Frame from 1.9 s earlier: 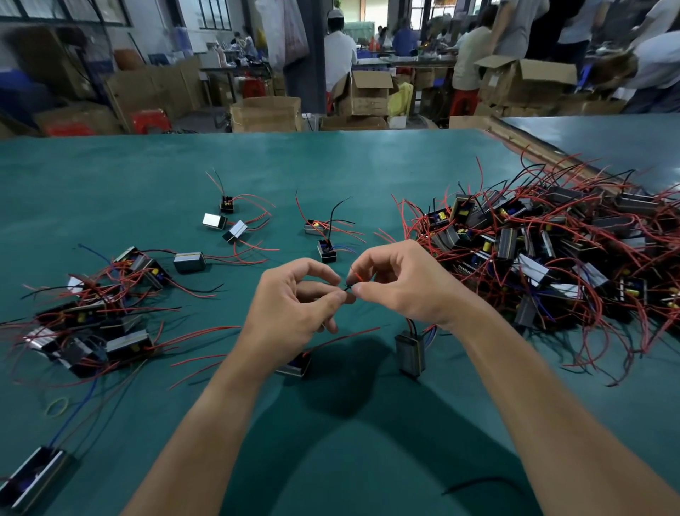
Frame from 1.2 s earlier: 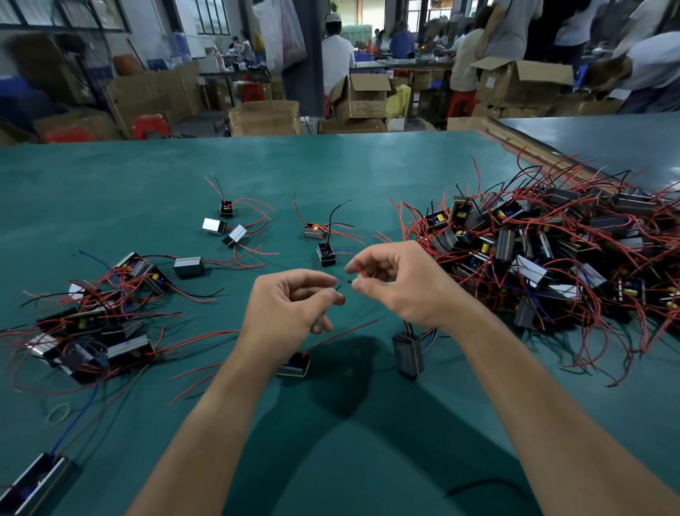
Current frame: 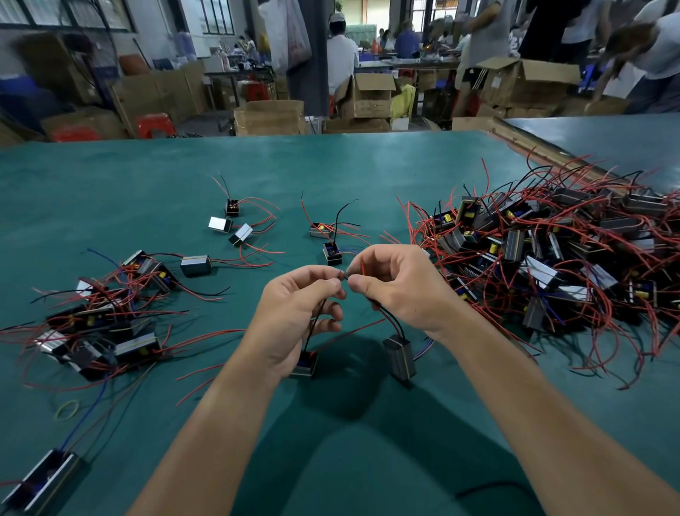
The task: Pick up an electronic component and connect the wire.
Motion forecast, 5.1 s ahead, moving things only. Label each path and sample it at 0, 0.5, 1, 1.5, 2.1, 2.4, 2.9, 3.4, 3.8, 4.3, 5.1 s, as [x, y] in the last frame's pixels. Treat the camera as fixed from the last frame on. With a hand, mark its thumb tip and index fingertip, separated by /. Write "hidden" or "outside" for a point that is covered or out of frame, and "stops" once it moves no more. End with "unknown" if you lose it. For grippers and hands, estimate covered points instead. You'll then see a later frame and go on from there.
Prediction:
grey metal module with red, black and blue wires: [399, 357] [403, 361] [398, 356] [394, 357] [391, 353] [391, 355] [394, 357] [394, 359] [397, 361] [398, 362] [368, 397]
left hand: [340, 284]/[345, 278] [343, 281]/[347, 285] [329, 270]/[331, 274] [329, 267]/[335, 274] [335, 279]/[346, 279] [339, 281]/[350, 281] [344, 283]/[356, 291] [350, 288]/[362, 297] [364, 298]/[369, 298] [357, 293]/[365, 296] [363, 318]/[366, 328]
right hand: [345, 279]/[349, 279] [344, 290]/[350, 286] [345, 285]/[357, 280] [345, 283]/[357, 278] [343, 278]/[354, 280] [344, 287]/[355, 277] [354, 269]/[386, 276] [354, 278]/[354, 282] [354, 280]/[365, 296] [354, 278]/[364, 296] [364, 309]/[358, 303]

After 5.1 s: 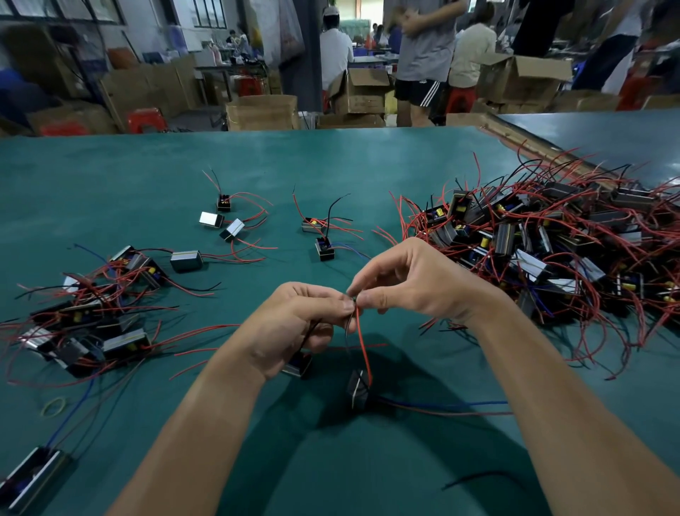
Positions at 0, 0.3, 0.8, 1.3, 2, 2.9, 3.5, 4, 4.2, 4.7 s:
small black module with yellow part and red wires: [297, 365] [298, 364] [303, 360] [307, 356] [310, 352] [307, 352] [315, 359] [321, 364] [317, 358] [312, 366]
grey metal module with red, black and blue wires: [359, 389] [360, 391] [361, 388] [362, 386] [360, 384] [346, 387] [349, 388] [350, 380] [349, 379] [361, 375]
left hand: [354, 311]/[357, 320] [360, 318]/[362, 324] [357, 297]/[366, 302] [350, 295]/[357, 302] [347, 284]/[358, 301] [352, 295]/[357, 317] [360, 293]/[353, 313] [348, 285]/[351, 307] [337, 283]/[345, 290] [360, 334]/[359, 314]
right hand: [355, 302]/[350, 296] [357, 309]/[355, 304] [355, 289]/[366, 303] [357, 291]/[352, 294] [357, 290]/[364, 301] [352, 287]/[357, 288] [363, 289]/[373, 293] [364, 267]/[371, 278] [349, 276]/[357, 289] [364, 275]/[362, 262]

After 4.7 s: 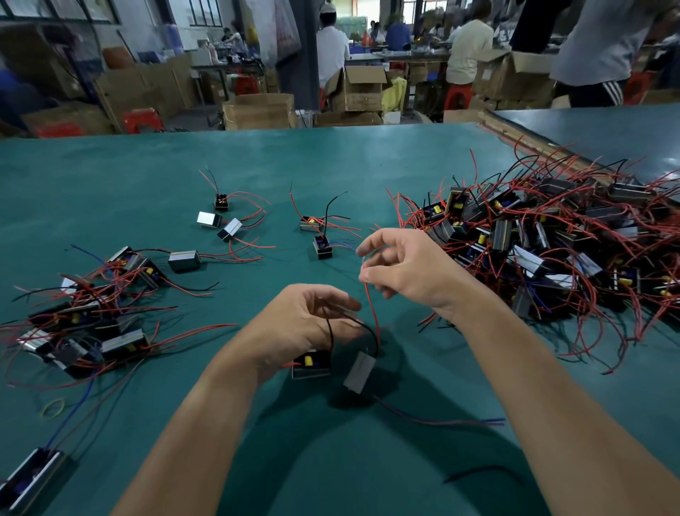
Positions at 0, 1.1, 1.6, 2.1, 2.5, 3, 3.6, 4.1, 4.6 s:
small black module with yellow part and red wires: [311, 364] [322, 365] [324, 369] [322, 373] [322, 373] [325, 375] [327, 376] [321, 373] [322, 371]
left hand: [358, 332]/[358, 311] [349, 288]/[345, 292] [338, 279]/[344, 281] [356, 287]/[363, 298] [355, 291]/[358, 302] [356, 294]/[361, 307] [364, 298]/[365, 313] [349, 296]/[361, 301] [351, 292]/[356, 298]
right hand: [362, 273]/[360, 259] [358, 263]/[358, 269] [351, 269]/[352, 266] [343, 277]/[341, 273] [345, 276]/[344, 277] [350, 280]/[340, 285] [353, 282]/[359, 294] [355, 277]/[364, 291] [352, 277]/[360, 287]

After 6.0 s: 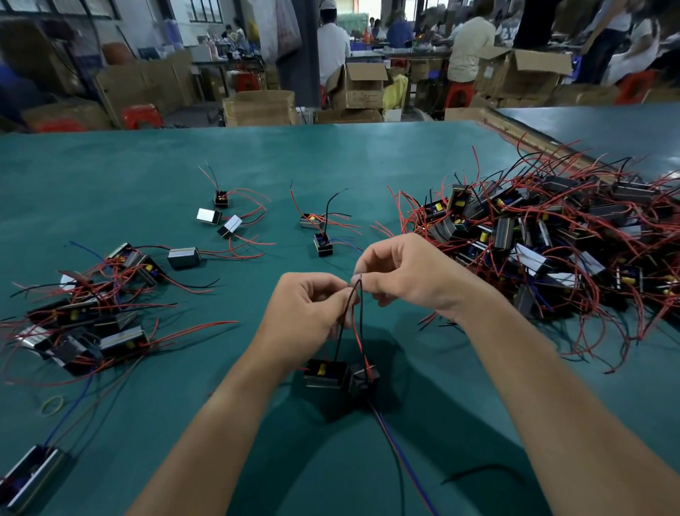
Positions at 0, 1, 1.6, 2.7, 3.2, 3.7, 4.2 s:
small black module with yellow part and red wires: [325, 375] [322, 377] [323, 374] [328, 375] [332, 374] [325, 366] [328, 341]
grey metal module with red, black and blue wires: [363, 380] [361, 384] [365, 383] [363, 381] [365, 377] [361, 367] [356, 331]
left hand: [352, 288]/[357, 307] [350, 301]/[355, 309] [349, 290]/[357, 301] [359, 292]/[362, 299] [358, 294]/[361, 299] [325, 278]/[332, 277] [310, 269]/[309, 271]
right hand: [355, 282]/[360, 287] [353, 290]/[354, 293] [352, 280]/[351, 281] [370, 293]/[374, 295] [366, 293]/[376, 290] [347, 339]/[347, 337] [341, 361]/[353, 344]

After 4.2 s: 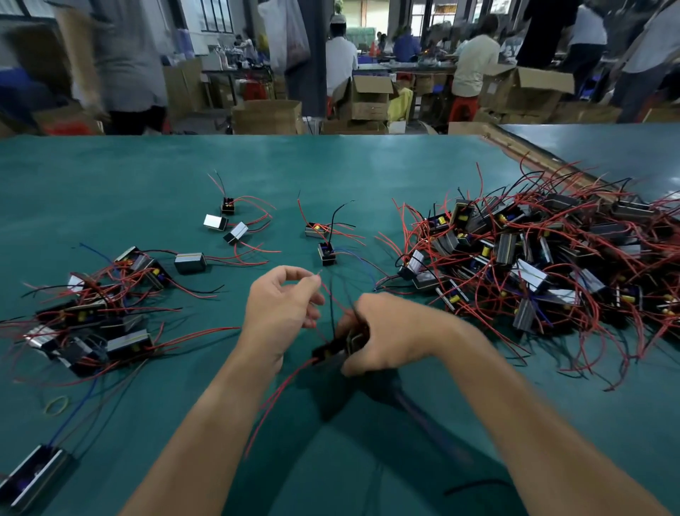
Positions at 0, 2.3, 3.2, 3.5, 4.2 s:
grey metal module with red, black and blue wires: [357, 340] [515, 214] stops
black and grey module with red and black wires: [326, 253] hidden [317, 282] [352, 301] [382, 339]
black and silver module with yellow part and red wires: [127, 345] [127, 345] [127, 345] [172, 340] [280, 329]
left hand: [314, 278]/[313, 280] [300, 301]/[306, 283] [198, 308]/[202, 293] [164, 338]/[169, 321] [310, 290]/[305, 281]
right hand: [341, 370]/[354, 353] [287, 242]/[266, 235] [313, 288]/[299, 281] [329, 309]/[334, 292] [352, 296]/[382, 312]

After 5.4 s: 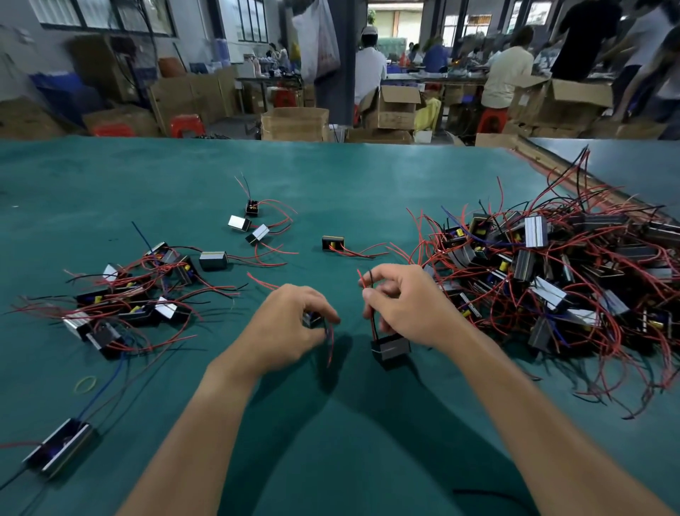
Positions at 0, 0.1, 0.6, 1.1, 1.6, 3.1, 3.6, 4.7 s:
black and grey module with red and black wires: [390, 348] [398, 356] [392, 361] [389, 348] [385, 356] [386, 359] [383, 360] [380, 363]
black and silver module with yellow part and red wires: [312, 318] [310, 314] [307, 309] [322, 332] [318, 334] [325, 348] [326, 350] [322, 371]
left hand: [321, 333]/[340, 323] [321, 318]/[336, 312] [329, 311]/[317, 312] [328, 307]/[324, 305] [322, 284]/[343, 297] [349, 289]/[356, 286] [350, 292]/[357, 298] [372, 340]/[362, 345]
right hand: [366, 289]/[363, 294] [367, 288]/[363, 293] [363, 299]/[361, 302] [376, 280]/[375, 285] [368, 277]/[357, 291] [351, 289]/[362, 282] [347, 294]/[355, 293] [362, 331]/[372, 323]

